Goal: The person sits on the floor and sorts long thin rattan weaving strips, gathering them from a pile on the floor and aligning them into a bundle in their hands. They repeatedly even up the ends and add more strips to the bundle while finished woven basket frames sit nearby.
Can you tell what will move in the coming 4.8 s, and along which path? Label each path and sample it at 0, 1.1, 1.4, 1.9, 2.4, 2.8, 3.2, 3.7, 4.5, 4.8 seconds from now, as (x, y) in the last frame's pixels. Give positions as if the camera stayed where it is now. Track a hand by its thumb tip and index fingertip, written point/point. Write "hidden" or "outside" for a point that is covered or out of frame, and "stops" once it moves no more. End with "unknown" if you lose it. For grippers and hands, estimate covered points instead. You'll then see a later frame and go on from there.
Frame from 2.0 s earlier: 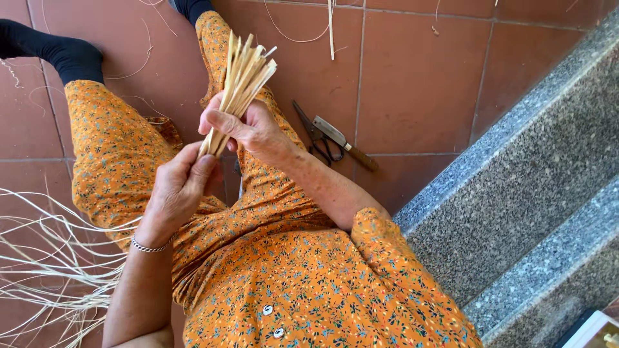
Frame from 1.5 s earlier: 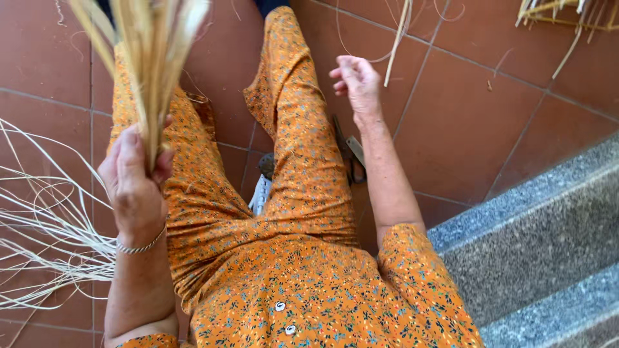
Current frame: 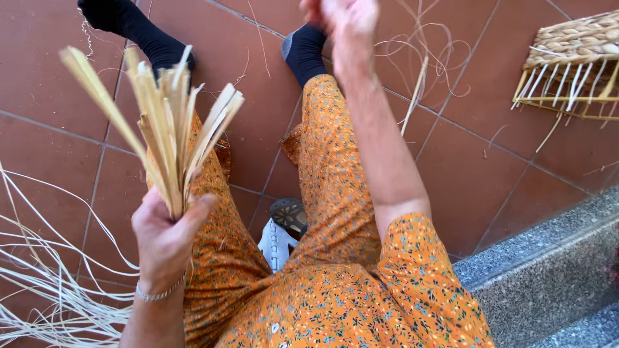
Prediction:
bundle of long pale rattan strips: (174, 189) (207, 258) (227, 265) (284, 239) (275, 243) (260, 269) (257, 255) (247, 247) (228, 259) (217, 255)
black-handled metal scissors: (354, 214) (354, 214) (354, 214) (354, 214) (354, 214) (354, 214) (353, 219) (407, 240) (348, 202) (361, 207)
thin rattan tying strand: (411, 48) (280, 231) (287, 219) (302, 224) (299, 209) (298, 203) (301, 187) (296, 167) (287, 181) (283, 171)
left hand: (208, 200)/(198, 177) (236, 253)/(235, 253) (256, 253)/(244, 243) (297, 249)/(297, 245) (293, 247)/(289, 252) (285, 253)/(285, 259) (285, 238)/(283, 243) (276, 229)/(274, 234) (255, 248)/(254, 253) (245, 243)/(246, 246)
right hand: outside (311, 261)/(314, 257) (322, 265)/(325, 264) (306, 298)/(308, 306) (355, 277)/(359, 280) (367, 255)/(376, 250) (363, 249)/(371, 237) (430, 272)/(395, 249) (375, 193)/(322, 185) (380, 185)/(325, 185)

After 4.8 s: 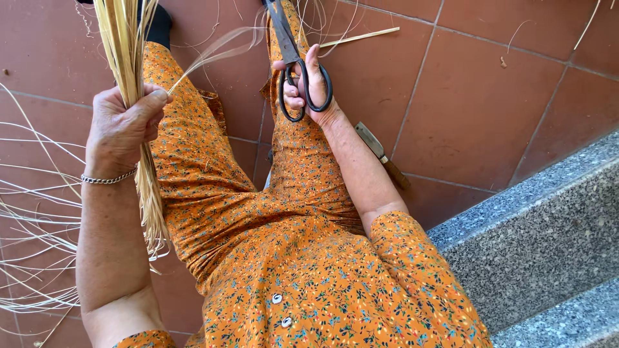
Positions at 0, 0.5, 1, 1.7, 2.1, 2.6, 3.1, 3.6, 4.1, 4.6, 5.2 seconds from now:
bundle of long pale rattan strips: (133, 102) (137, 108) (177, 122) (160, 172) (177, 185) (166, 201) (174, 199) (175, 200) (173, 200) (177, 198) (166, 205)
black-handled metal scissors: (294, 63) (369, 103) (266, 205) stops
thin rattan tying strand: (218, 48) (214, 59) (253, 98) (269, 107) (194, 84) (199, 98) (223, 118) (231, 138) (233, 128) (239, 129) (226, 125)
left hand: (164, 95)/(166, 99) (166, 94)/(168, 99) (207, 115)/(209, 119) (193, 121)/(193, 102) (227, 126)/(230, 99) (236, 130)/(233, 104) (242, 125)/(242, 118) (247, 138)/(244, 128) (245, 137)/(246, 128) (251, 137)/(251, 129) (237, 128)/(242, 129)
right hand: (322, 47)/(274, 68) (357, 96)/(376, 91) (351, 92)/(358, 79) (288, 92)/(284, 95) (256, 116)/(243, 99) (243, 116)/(242, 113) (251, 121)/(250, 106) (292, 118)/(296, 98) (284, 95)/(291, 96) (312, 74)/(319, 80) (259, 136)/(262, 115)

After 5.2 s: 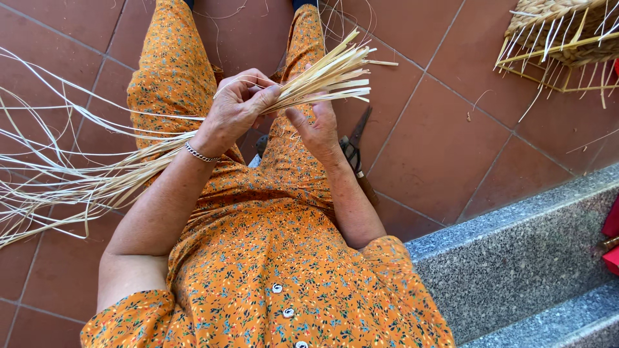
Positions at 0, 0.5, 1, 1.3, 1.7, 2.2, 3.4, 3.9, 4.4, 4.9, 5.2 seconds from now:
bundle of long pale rattan strips: (184, 143) (176, 143) (177, 142) (189, 142) (192, 151) (175, 143) (181, 139) (169, 132) (207, 128) (201, 134) (200, 134)
thin rattan tying strand: (266, 84) (267, 78) (268, 86) (291, 104) (299, 140) (258, 100) (268, 109) (267, 73) (274, 61) (282, 106) (280, 106)
left hand: (277, 89)/(277, 94) (275, 90)/(281, 89) (276, 89)/(279, 86) (292, 108)/(285, 109) (292, 153)/(283, 154) (270, 104)/(263, 105) (274, 110)/(268, 106) (281, 92)/(278, 91) (274, 56)/(267, 66) (275, 99)/(298, 77) (268, 108)/(275, 98)
right hand: (289, 105)/(296, 88) (296, 113)/(291, 103) (293, 122)/(289, 110) (302, 99)/(297, 94) (306, 125)/(306, 120) (278, 144)/(278, 137) (276, 121)/(268, 121) (290, 102)/(290, 86) (291, 101)/(295, 84) (288, 110)/(293, 95) (285, 109)/(291, 95)

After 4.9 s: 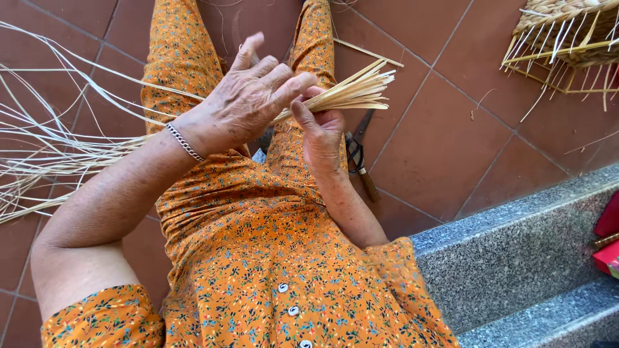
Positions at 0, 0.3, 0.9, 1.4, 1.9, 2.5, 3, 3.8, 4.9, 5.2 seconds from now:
bundle of long pale rattan strips: (208, 130) (207, 130) (200, 134) (201, 134) (183, 150) (149, 187) (127, 204) (145, 181) (197, 122) (217, 136)
thin rattan tying strand: (292, 104) (290, 104) (283, 108) (289, 103) (281, 112) (247, 154) (223, 163) hidden (322, 54) (398, 33)
left hand: (286, 97)/(312, 76) (278, 106)/(286, 97) (280, 110)/(273, 106) (275, 113)/(278, 106) (265, 114)/(267, 109) (219, 167)/(224, 151) (203, 182)/(192, 171) (211, 183)/(214, 150) (241, 70)/(234, 27) (212, 169)/(217, 150)
right hand: (297, 107)/(303, 92) (294, 107)/(302, 92) (286, 115)/(300, 94) (292, 103)/(301, 89) (284, 115)/(298, 92) (257, 144)/(265, 123) (236, 158)/(231, 128) (261, 123)/(253, 96) (333, 60)/(319, 42) (405, 48)/(398, 19)

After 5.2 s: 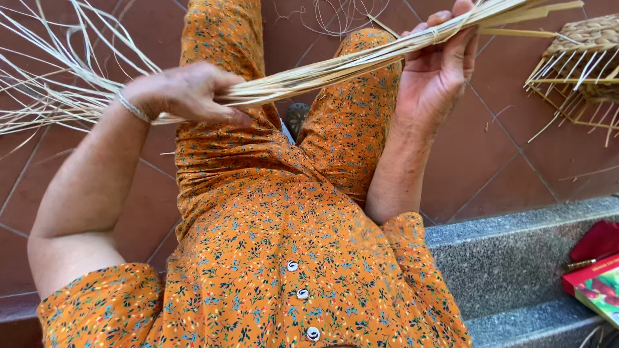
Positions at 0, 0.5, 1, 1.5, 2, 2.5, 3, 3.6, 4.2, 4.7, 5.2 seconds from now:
bundle of long pale rattan strips: (256, 92) (261, 85) (280, 83) (236, 37) outside outside outside outside (236, 4) (231, 6) outside
left hand: (243, 126)/(247, 109) (294, 80)/(291, 77) (250, 107)/(278, 64) (212, 14)/outside outside outside outside outside (201, 11)/outside unknown
right hand: (466, 37)/(465, 7) (369, 92)/(361, 68) (369, 87)/(355, 86) (265, 40)/outside outside outside (184, 14)/outside outside (259, 29)/(283, 26) (284, 30)/(299, 30) outside

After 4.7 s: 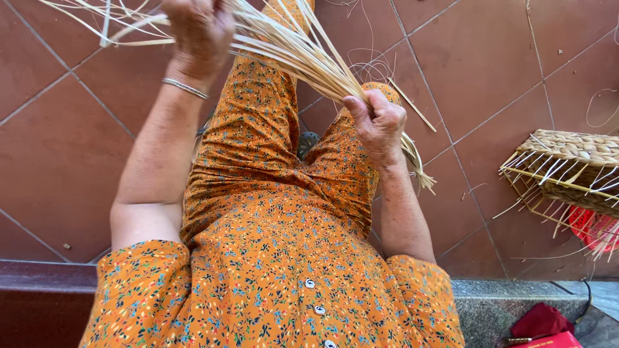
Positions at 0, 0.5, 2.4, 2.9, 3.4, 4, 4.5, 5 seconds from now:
bundle of long pale rattan strips: (309, 66) (391, 47) (412, 14) outside (436, 68) (418, 52) (393, 33) (405, 46)
right hand: (347, 99)/(356, 100) (419, 76)/(426, 79) (409, 13)/(415, 15) outside/(432, 1) (393, 38)/(409, 55) (408, 41)/(417, 48) (407, 30)/(412, 34) (424, 45)/(424, 51)

